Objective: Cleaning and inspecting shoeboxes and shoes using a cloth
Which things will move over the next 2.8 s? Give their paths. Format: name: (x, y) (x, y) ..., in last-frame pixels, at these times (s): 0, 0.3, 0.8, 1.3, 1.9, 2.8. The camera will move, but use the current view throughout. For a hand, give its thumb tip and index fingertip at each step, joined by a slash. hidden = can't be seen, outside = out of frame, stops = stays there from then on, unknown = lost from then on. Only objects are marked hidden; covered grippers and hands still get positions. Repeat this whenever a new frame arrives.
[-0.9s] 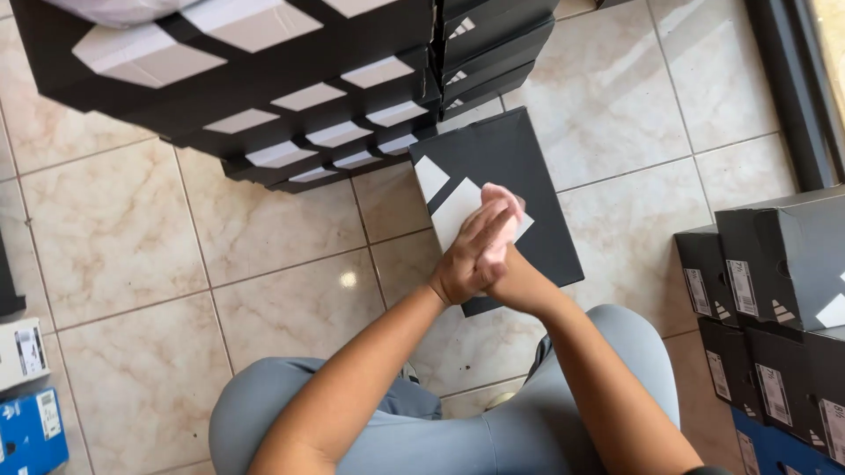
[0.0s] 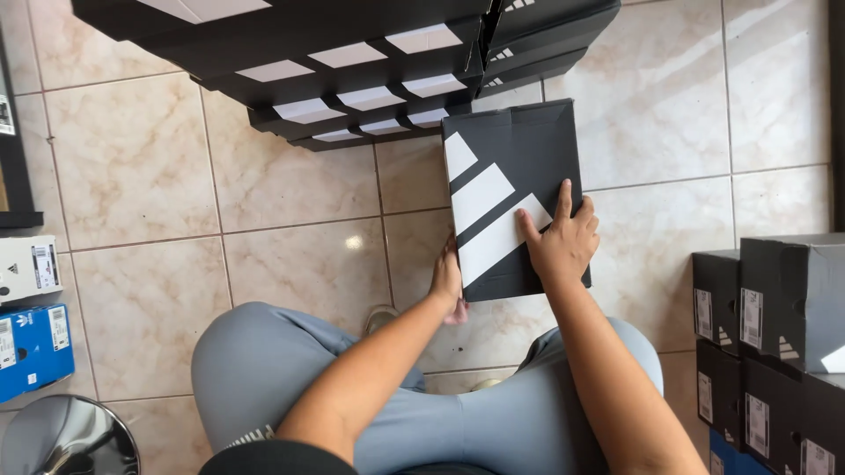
black shoebox with white stripes: (515, 201) (518, 198) (519, 206) (604, 219) (585, 222) (569, 239)
pink cloth: (457, 311) (450, 256) (497, 268) (671, 234) (737, 207) (693, 265)
left hand: (451, 235)/(459, 226) (444, 191)/(456, 193) (491, 223)/(508, 220) (675, 279)/(696, 238) (741, 247)/(773, 216) (689, 281)/(702, 273)
right hand: (520, 211)/(567, 183) (521, 212)/(569, 183) (575, 234)/(580, 196) (691, 333)/(751, 291) (670, 350)/(686, 309) (683, 340)/(677, 305)

